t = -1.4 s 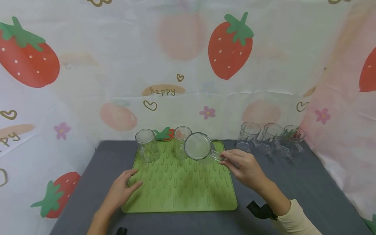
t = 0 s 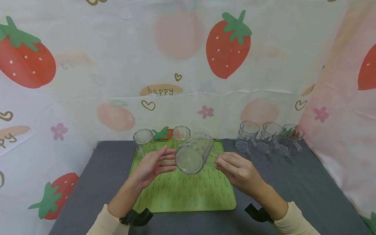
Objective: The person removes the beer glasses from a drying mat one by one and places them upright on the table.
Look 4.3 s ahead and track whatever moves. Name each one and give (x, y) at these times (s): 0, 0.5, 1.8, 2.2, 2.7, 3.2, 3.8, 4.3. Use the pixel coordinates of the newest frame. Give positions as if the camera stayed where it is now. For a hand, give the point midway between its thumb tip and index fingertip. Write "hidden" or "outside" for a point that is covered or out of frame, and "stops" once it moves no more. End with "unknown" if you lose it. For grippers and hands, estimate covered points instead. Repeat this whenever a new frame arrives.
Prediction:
clear glass beer mug: (194, 153) (192, 154) (187, 160) (185, 162) (186, 169) (188, 173) stops
left hand: (171, 147) (178, 145) (180, 149) (178, 153) (179, 156) (181, 160) (182, 163) (183, 164)
right hand: (210, 162) (208, 163) (204, 169) (210, 159) (210, 158) (207, 160) (208, 164) (209, 164)

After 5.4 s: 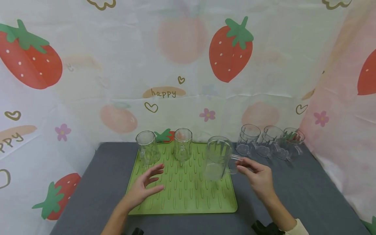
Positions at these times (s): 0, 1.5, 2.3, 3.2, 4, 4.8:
clear glass beer mug: (217, 159) (252, 161) (256, 164) stops
left hand: (163, 170) (132, 187) (131, 196) stops
right hand: (232, 160) (260, 166) (262, 170) (261, 171) (267, 158) (216, 147)

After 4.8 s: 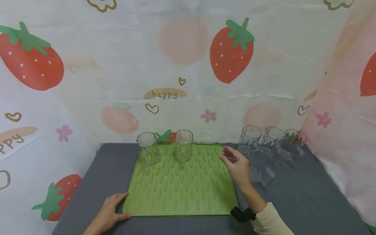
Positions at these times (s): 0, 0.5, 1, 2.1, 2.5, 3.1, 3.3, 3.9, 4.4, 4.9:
clear glass beer mug: (184, 146) (184, 146) (184, 146) (185, 146) (186, 146) (187, 147) (186, 147) (188, 147) (192, 147) (194, 148)
right hand: (217, 148) (193, 151) (181, 153) (183, 153) (187, 152) (189, 151) (190, 151) (193, 150) (198, 149) (202, 150)

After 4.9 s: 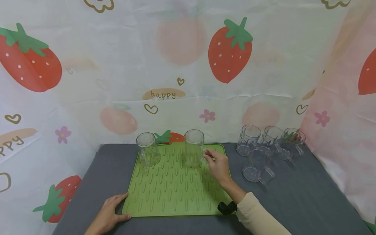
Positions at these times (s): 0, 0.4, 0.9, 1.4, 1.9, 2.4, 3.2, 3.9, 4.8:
clear glass beer mug: (194, 148) (197, 150) (202, 150) (206, 154) (205, 157) (205, 157) (206, 156) (205, 154) (200, 156)
right hand: (201, 150) (205, 151) (211, 154) (216, 158) (216, 162) (216, 162) (217, 162) (217, 162) (215, 164)

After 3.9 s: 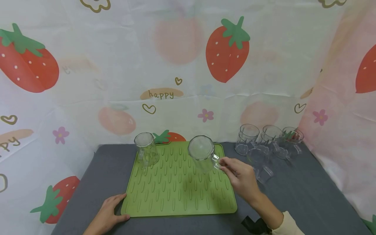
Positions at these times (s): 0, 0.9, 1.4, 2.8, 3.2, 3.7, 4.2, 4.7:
clear glass beer mug: (203, 154) (198, 155) (196, 157) (193, 160) (191, 161) (191, 161) (190, 159) (189, 158)
left hand: (132, 198) (140, 177) (154, 162) (185, 147) (187, 147) (189, 147) (188, 149) (185, 148)
right hand: (215, 161) (213, 164) (211, 163) (208, 167) (208, 168) stops

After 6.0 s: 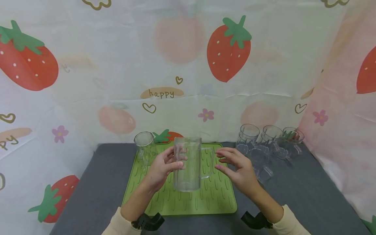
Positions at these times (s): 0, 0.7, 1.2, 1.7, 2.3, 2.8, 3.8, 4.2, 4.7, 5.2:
clear glass beer mug: (187, 164) (190, 169) (190, 170) (191, 170) (190, 172) (192, 172) (208, 155) (219, 147) (237, 140) (253, 138)
left hand: (181, 151) (185, 157) (185, 160) (185, 160) (185, 161) (186, 161) (177, 165) (165, 168) (153, 172) (146, 177)
right hand: (212, 157) (212, 155) (212, 157) (210, 159) (210, 162) (211, 161) (226, 152) (236, 147) (252, 144) (266, 144)

